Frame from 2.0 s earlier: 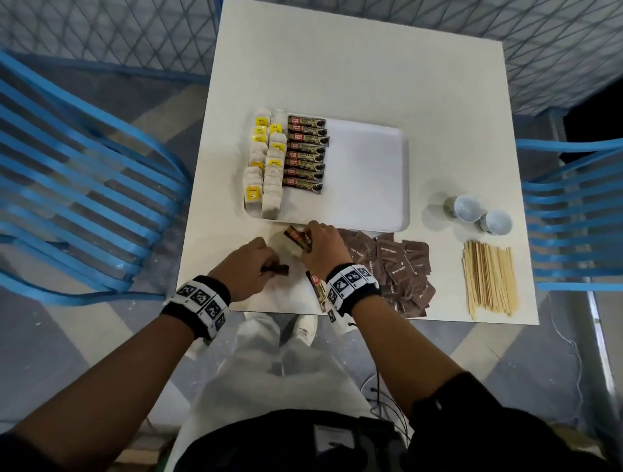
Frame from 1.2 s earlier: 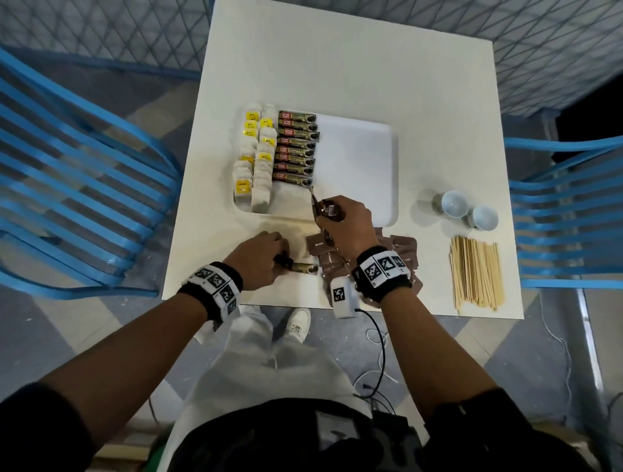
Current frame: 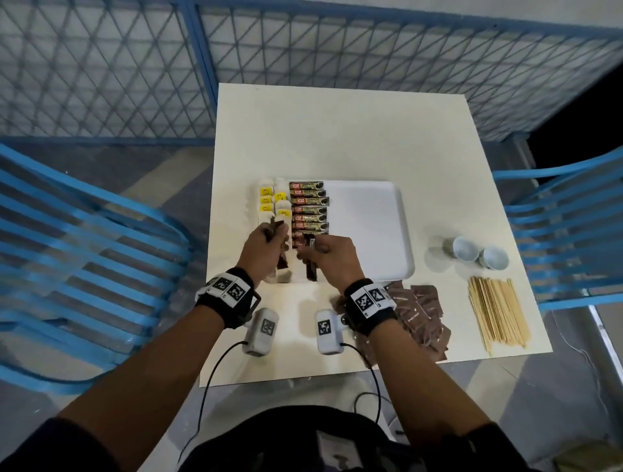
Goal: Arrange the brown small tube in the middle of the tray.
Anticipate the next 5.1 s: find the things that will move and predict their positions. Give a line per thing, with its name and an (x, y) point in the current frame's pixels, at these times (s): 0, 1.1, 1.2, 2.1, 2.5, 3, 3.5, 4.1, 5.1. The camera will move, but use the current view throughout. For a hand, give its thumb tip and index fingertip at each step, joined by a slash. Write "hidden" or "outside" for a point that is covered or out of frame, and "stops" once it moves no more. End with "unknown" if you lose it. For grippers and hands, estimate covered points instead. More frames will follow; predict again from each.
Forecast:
brown coffee stick tube: (311, 262) (308, 239) (309, 239) (309, 257) (305, 253) stops
brown coffee stick tube: hidden hidden hidden hidden hidden hidden (276, 263) (285, 256) (291, 242)
left hand: (284, 222)/(286, 237) (291, 235)/(287, 241) (291, 235)/(287, 242) (265, 253)/(274, 260) (266, 253)/(273, 260) (271, 246)/(264, 252) (284, 249)/(284, 254) (280, 255)/(285, 259) (281, 250)/(285, 260)
right hand: (303, 248)/(311, 256) (327, 238)/(317, 233) (327, 236)/(317, 231) (315, 269)/(318, 250) (314, 262)/(314, 254) (312, 257)/(314, 250) (288, 244)/(289, 248) (302, 238)/(299, 233) (294, 240)/(293, 242)

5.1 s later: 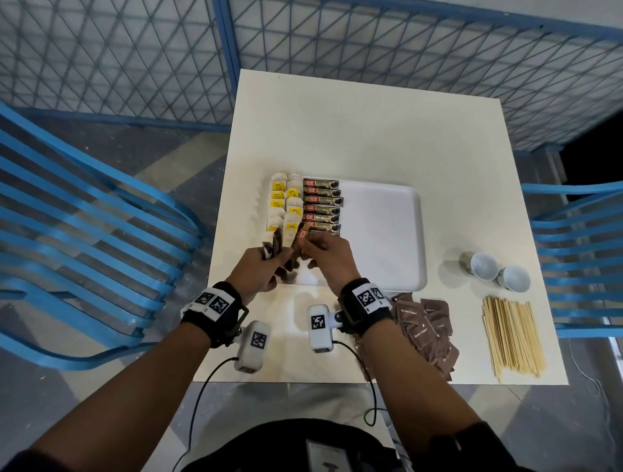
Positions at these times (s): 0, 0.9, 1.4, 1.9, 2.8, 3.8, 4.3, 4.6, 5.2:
brown coffee stick tube: (299, 242) (297, 253) (307, 251) (313, 262) stops
brown coffee stick tube: hidden (265, 237) (270, 235) (274, 240) (285, 245) (296, 247) (310, 251) (322, 273) (311, 271)
brown coffee stick tube: hidden hidden hidden hidden hidden (253, 242) (264, 248) (269, 246) (267, 250)
left hand: (288, 250)/(291, 260) (274, 239)/(278, 251) (280, 239)/(284, 252) (280, 242)/(267, 254) (280, 250)/(274, 252) (278, 248)/(278, 247) (287, 244)/(284, 245) (276, 251)/(276, 252) (273, 251)/(275, 253)
right hand: (302, 242)/(301, 243) (314, 254)/(313, 249) (306, 256)/(306, 244) (321, 270)/(322, 265) (321, 265)/(322, 258) (319, 247)/(313, 256) (315, 258)/(317, 246) (325, 279)/(327, 268) (319, 280)/(321, 270)

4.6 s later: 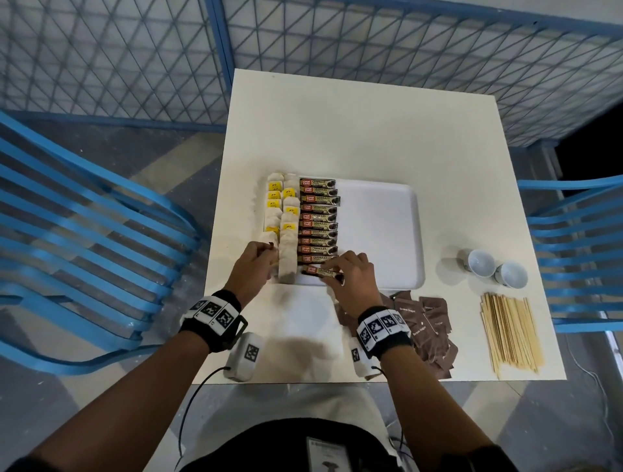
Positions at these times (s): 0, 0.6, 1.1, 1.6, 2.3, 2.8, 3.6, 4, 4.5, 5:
brown coffee stick tube: (320, 272) (310, 271) (306, 268) (307, 270) stops
brown coffee stick tube: (267, 246) (264, 251) (268, 254) (276, 259) (290, 245) (284, 246) (282, 243) (295, 253) (311, 277) (310, 278)
left hand: (273, 251)/(273, 252) (271, 251)/(272, 253) (274, 254)/(277, 254) (292, 262)/(293, 246) (271, 249)/(267, 247) (275, 252)/(281, 241) (284, 253)/(280, 250) (278, 248)/(281, 255) (287, 269)/(291, 279) (287, 268)/(291, 277)
right hand: (323, 278)/(325, 268) (317, 280)/(319, 270) (315, 276)/(315, 271) (293, 245)/(293, 257) (311, 239)/(311, 236) (290, 253)/(289, 247) (291, 259)/(296, 255) (310, 255)/(310, 249) (324, 279)/(324, 273) (323, 278)/(327, 273)

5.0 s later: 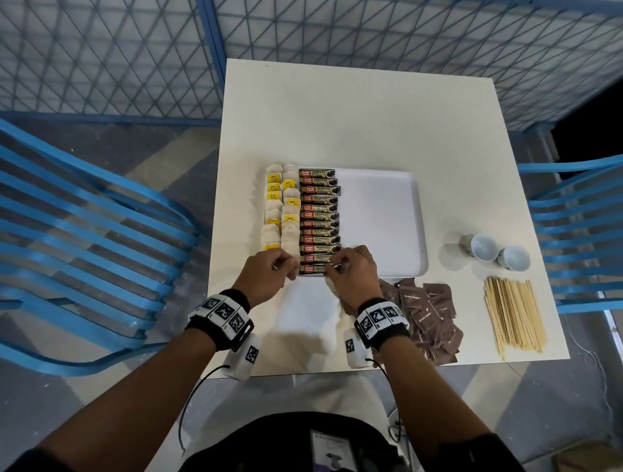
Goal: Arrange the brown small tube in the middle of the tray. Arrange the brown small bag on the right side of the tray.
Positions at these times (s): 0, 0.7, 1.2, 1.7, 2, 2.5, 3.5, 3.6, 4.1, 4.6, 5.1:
bunch of brown sachets: hidden (406, 306) (413, 304) (413, 299) (413, 298) (409, 296) (384, 273) (376, 272) (323, 235) (320, 219) (339, 211)
brown square sachet: hidden hidden hidden hidden hidden hidden hidden hidden (362, 222) (352, 196) (372, 190)
left hand: (291, 260)/(295, 268) (395, 338)/(385, 322) (393, 328)/(385, 311) (381, 311)/(392, 280) (383, 310)/(392, 286) (385, 307)/(386, 284) (375, 244)/(394, 260) (385, 246)/(393, 258) (333, 222)/(341, 221) (341, 198)/(334, 200) (364, 196)/(355, 189)
right hand: (327, 269)/(331, 263) (432, 321)/(435, 311) (432, 316)/(449, 305) (427, 310)/(429, 297) (429, 310)/(431, 294) (423, 302)/(425, 293) (403, 271)/(405, 262) (390, 266)/(397, 255) (353, 226)/(359, 224) (353, 200)/(356, 203) (384, 184)/(377, 189)

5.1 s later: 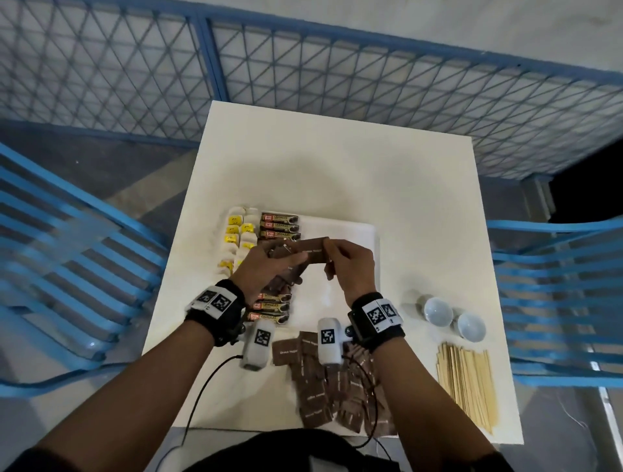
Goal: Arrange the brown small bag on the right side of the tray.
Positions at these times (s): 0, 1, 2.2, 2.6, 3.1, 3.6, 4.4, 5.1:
bunch of brown sachets: (280, 267) (257, 260) (244, 257) (254, 254) (258, 255) (256, 261) (249, 258) (254, 258)
brown square sachet: (311, 250) (311, 223) (308, 217) stops
brown square sachet: hidden hidden hidden hidden (272, 238) (283, 241) (309, 229) (305, 223)
left hand: (305, 255)/(300, 245) (275, 249)/(271, 244) (262, 244)/(260, 242) (262, 245)/(266, 239) (265, 229)/(267, 231) (271, 250)/(268, 246) (261, 247)/(261, 246) (262, 251)/(265, 247)
right hand: (329, 243)/(322, 247) (320, 229)/(321, 229) (297, 237)/(296, 241) (293, 231)/(293, 235) (283, 233)/(281, 237) (290, 241)/(294, 243) (311, 230)/(319, 227) (304, 228)/(307, 231)

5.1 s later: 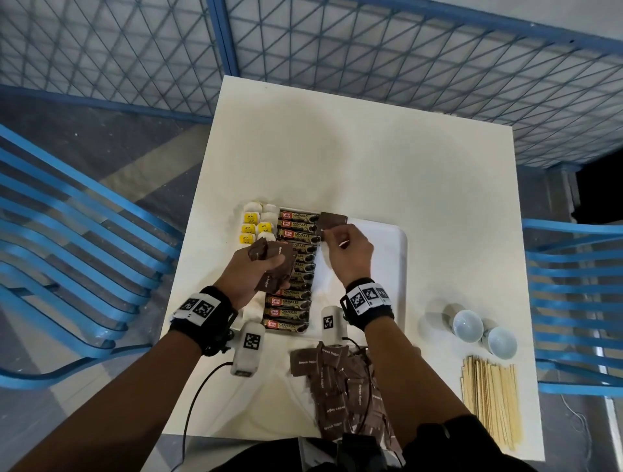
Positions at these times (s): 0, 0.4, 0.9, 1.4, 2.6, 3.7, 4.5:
brown square sachet: hidden (288, 244) (290, 248) (297, 251) (333, 242) (328, 237) hidden
left hand: (283, 259)/(285, 253) (293, 258)/(287, 253) (289, 242)/(284, 244) (285, 240)/(285, 241) (272, 264)/(277, 256) (272, 261)/(275, 257) (284, 245)/(285, 247)
right hand: (328, 232)/(331, 235) (297, 236)/(299, 241) (299, 246)/(294, 242) (309, 239)/(306, 240) (331, 239)/(342, 241) (324, 241)/(322, 242) (294, 242)/(296, 247)

